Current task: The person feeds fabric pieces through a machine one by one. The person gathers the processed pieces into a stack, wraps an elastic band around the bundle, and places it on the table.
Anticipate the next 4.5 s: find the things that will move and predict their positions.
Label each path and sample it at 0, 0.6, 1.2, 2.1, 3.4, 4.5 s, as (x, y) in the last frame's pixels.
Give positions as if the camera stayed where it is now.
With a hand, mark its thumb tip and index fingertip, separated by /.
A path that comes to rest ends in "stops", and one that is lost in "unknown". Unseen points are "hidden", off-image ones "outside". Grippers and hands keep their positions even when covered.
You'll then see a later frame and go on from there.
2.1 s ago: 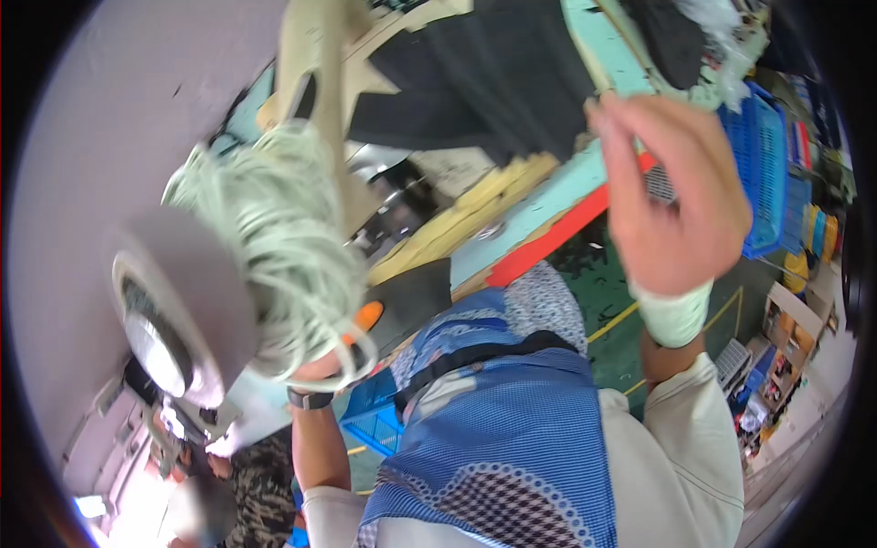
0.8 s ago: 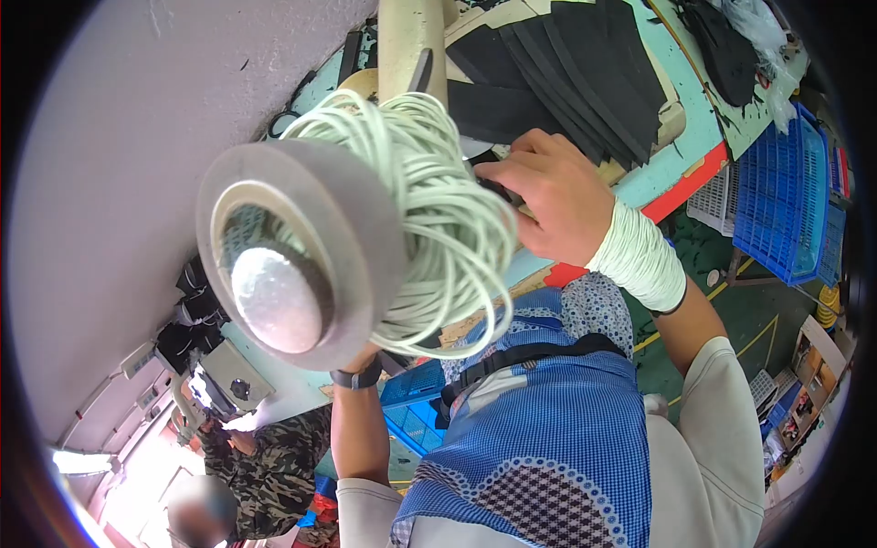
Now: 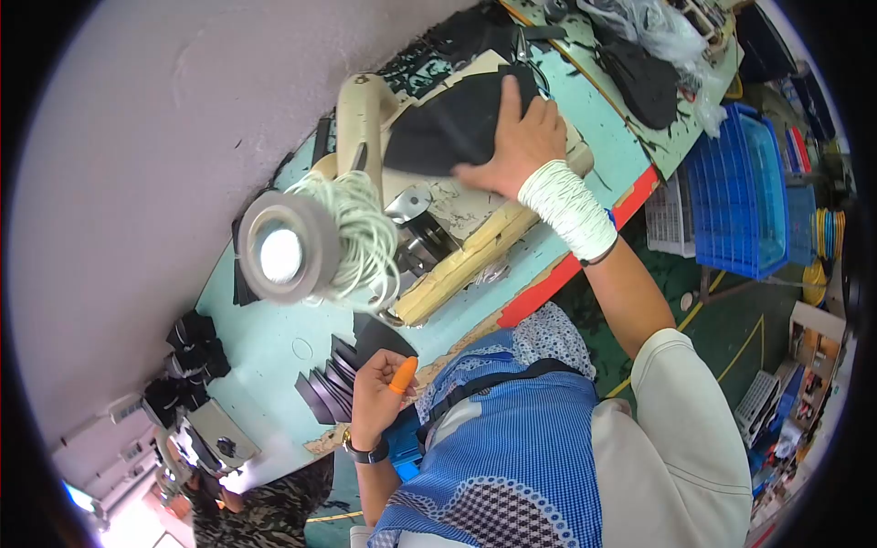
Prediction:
stack of black fabric pieces: (459, 126) (519, 222) (497, 320) (491, 400) (437, 400) (448, 325)
left hand: (412, 363)/(409, 365) (543, 340)/(577, 325) (528, 349)/(499, 315) (453, 445)/(472, 369) (414, 396)/(433, 345) (391, 299)/(404, 301)
right hand: (468, 164)/(516, 79) (572, 271)/(554, 179) (543, 371)/(531, 306) (518, 414)/(484, 416) (446, 435)/(420, 415) (469, 303)/(459, 296)

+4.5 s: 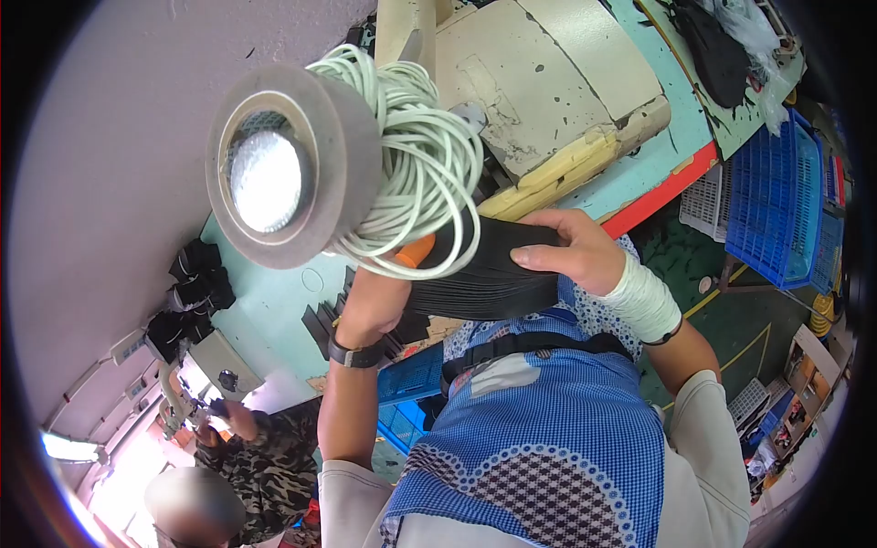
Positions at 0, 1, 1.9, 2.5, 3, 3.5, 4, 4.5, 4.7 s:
stack of black fabric pieces: (482, 271) (491, 280) (486, 257) (494, 257) (485, 254) (498, 247) (496, 270) (516, 220) (516, 221)
left hand: (422, 236)/(437, 239) (411, 230)/(435, 221) (426, 232)/(435, 215) (438, 231)/(451, 222) (421, 229)/(441, 230) (435, 246)/(446, 252) (424, 249)/(447, 243) stops
right hand: (521, 255)/(506, 243) (546, 247)/(532, 237) (551, 241)/(534, 220) (556, 245)/(542, 207) (551, 249)/(539, 211) (553, 249)/(547, 195) (551, 246)/(550, 191) (562, 245)/(562, 199) (565, 241)/(562, 198)

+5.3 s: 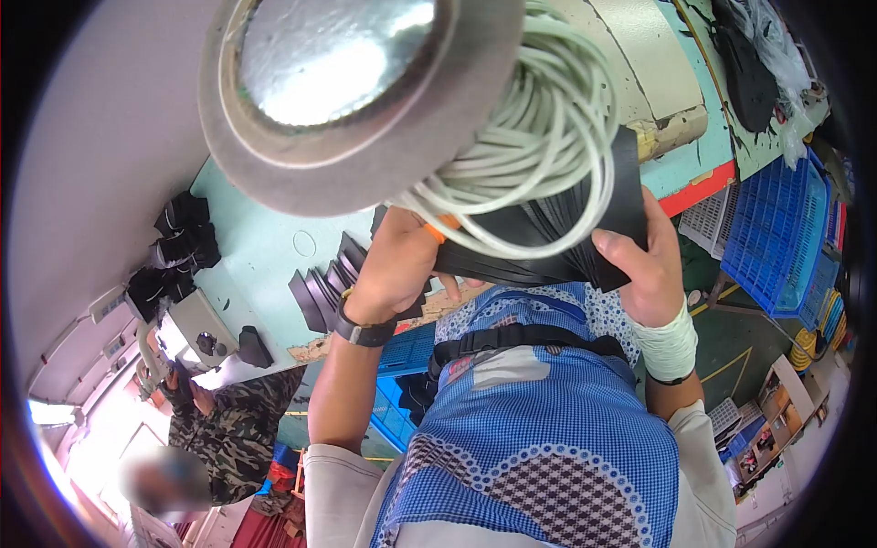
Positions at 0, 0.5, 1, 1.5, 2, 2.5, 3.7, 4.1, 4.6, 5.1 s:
stack of black fabric pieces: (541, 226) (549, 226) (557, 229) (580, 226) (651, 278) (679, 347) (469, 272) (468, 277) hidden hidden
black fabric piece: hidden hidden hidden hidden hidden hidden hidden hidden (720, 43) (631, 39)
left hand: (461, 203)/(475, 216) (435, 200)/(453, 208) (435, 202)/(445, 202) (443, 190)/(457, 198) (668, 311)/(649, 219) (663, 397)/(638, 250) (458, 285)/(458, 272) (391, 202)/(378, 209) (412, 212)/(411, 232) (445, 263)/(430, 274)
right hand: (604, 234)/(598, 183) (591, 232)/(589, 181) (590, 231)/(591, 176) (608, 226)/(600, 174) (677, 341)/(641, 256) (631, 370)/(568, 303) (593, 156)/(621, 98) (589, 154)/(588, 134) (756, 89)/(759, 76) (723, 119)/(715, 93)

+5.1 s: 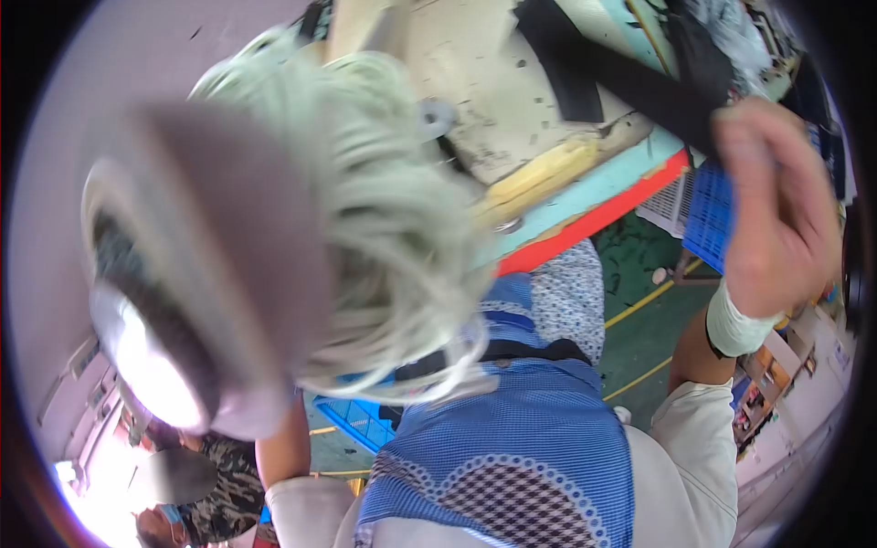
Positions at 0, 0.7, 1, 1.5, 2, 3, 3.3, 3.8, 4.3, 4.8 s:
stack of black fabric pieces: hidden (438, 333) (390, 311) (415, 314) (409, 321) (415, 280) (445, 278) hidden hidden hidden
black fabric piece: (651, 93) (564, 58) (564, 58) (564, 58) hidden hidden hidden hidden hidden hidden
left hand: (390, 298)/(378, 308) (409, 336)/(408, 328) (366, 284)/(359, 294) (337, 242)/(349, 240) (357, 239)/(361, 244) (340, 248)/(347, 242) (363, 253)/(364, 256) (352, 231)/(344, 229) (353, 239)/(348, 243) (346, 235)/(343, 247)
right hand: (669, 139)/(661, 111) (467, 306)/(476, 289) (452, 290)/(454, 271) (523, 174)/(521, 159) (465, 183)/(468, 155) (503, 197)/(509, 147) (639, 133)/(637, 115) (463, 191)/(461, 159) (472, 184)/(473, 162) (502, 188)/(511, 162)

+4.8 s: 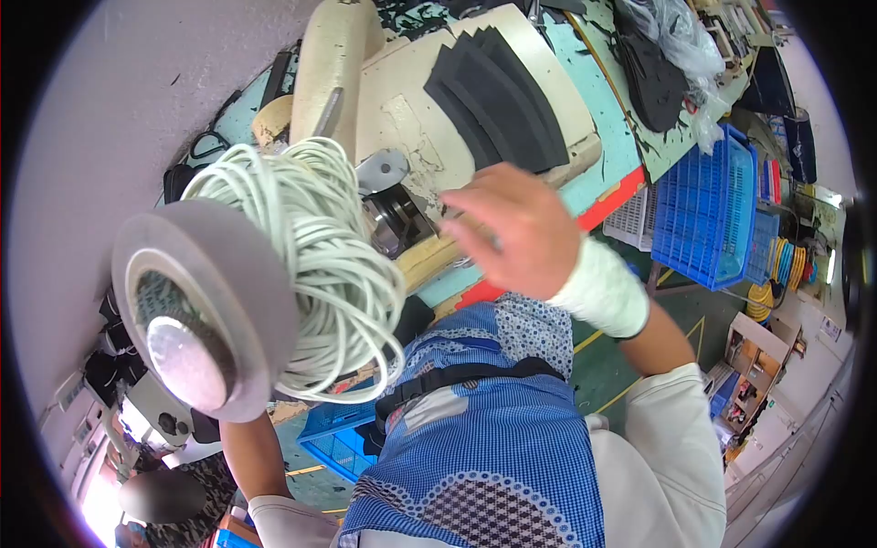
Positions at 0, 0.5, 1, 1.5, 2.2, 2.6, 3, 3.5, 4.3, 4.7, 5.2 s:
stack of black fabric pieces: hidden hidden (395, 345) (337, 356) (342, 340) (345, 330) (381, 333) (380, 305) (461, 394) (435, 378) (467, 386)
pile of curved black fabric strips: (500, 99) (500, 99) (500, 99) (500, 99) (500, 99) (500, 99) (500, 99) (500, 99) (483, 74) (520, 109) (520, 109)
left hand: (316, 277)/(314, 288) (390, 344)/(375, 314) (379, 370)/(374, 355) (309, 311)/(307, 294) (289, 297)/(295, 300) (295, 305)/(298, 311) (339, 273)/(341, 280) (314, 273)/(322, 271) (429, 381)/(422, 376) (381, 371)/(391, 358) (435, 395)/(432, 373)
right hand: (450, 230)/(457, 204) (496, 193)/(504, 168) (415, 257)/(419, 251) (437, 240)/(442, 230) (479, 184)/(482, 172) (569, 126)/(568, 111) (499, 194)/(500, 185) (431, 237)/(436, 213) (476, 126)/(527, 48) (572, 42)/(588, 25) (565, 60)/(565, 62)

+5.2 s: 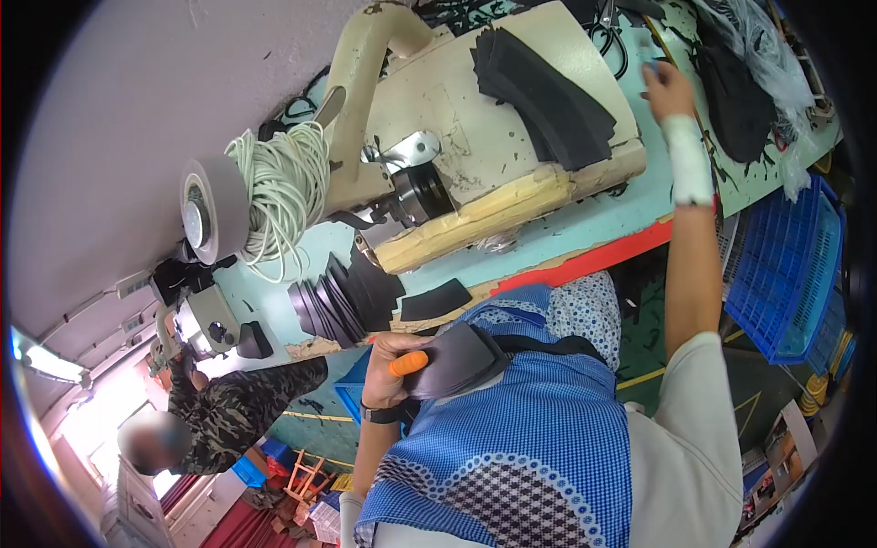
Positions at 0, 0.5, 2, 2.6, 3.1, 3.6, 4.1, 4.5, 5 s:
stack of black fabric pieces: (455, 360) (442, 362) (440, 362) (438, 362) (438, 354) (420, 336) (373, 276) (386, 280) (382, 290)
blue-handled tweezers: (654, 67) (439, 234) (426, 238) (418, 234) (427, 235) (679, 174) hidden hidden hidden
left hand: (422, 357)/(428, 338) (417, 355)/(426, 338) (414, 355)/(423, 335) (406, 351)/(420, 333) (398, 346)/(419, 332) (378, 326)/(393, 320) (346, 252)/(335, 265) (360, 237)/(365, 235) (361, 239)/(363, 235)
right hand: (637, 66)/(640, 68) (433, 237)/(443, 230) (420, 246)/(431, 238) (414, 244)/(423, 235) (420, 244)/(432, 230) (652, 181)/(653, 183) (639, 163)/(637, 148) (469, 190)/(467, 179) (462, 184)/(469, 172)

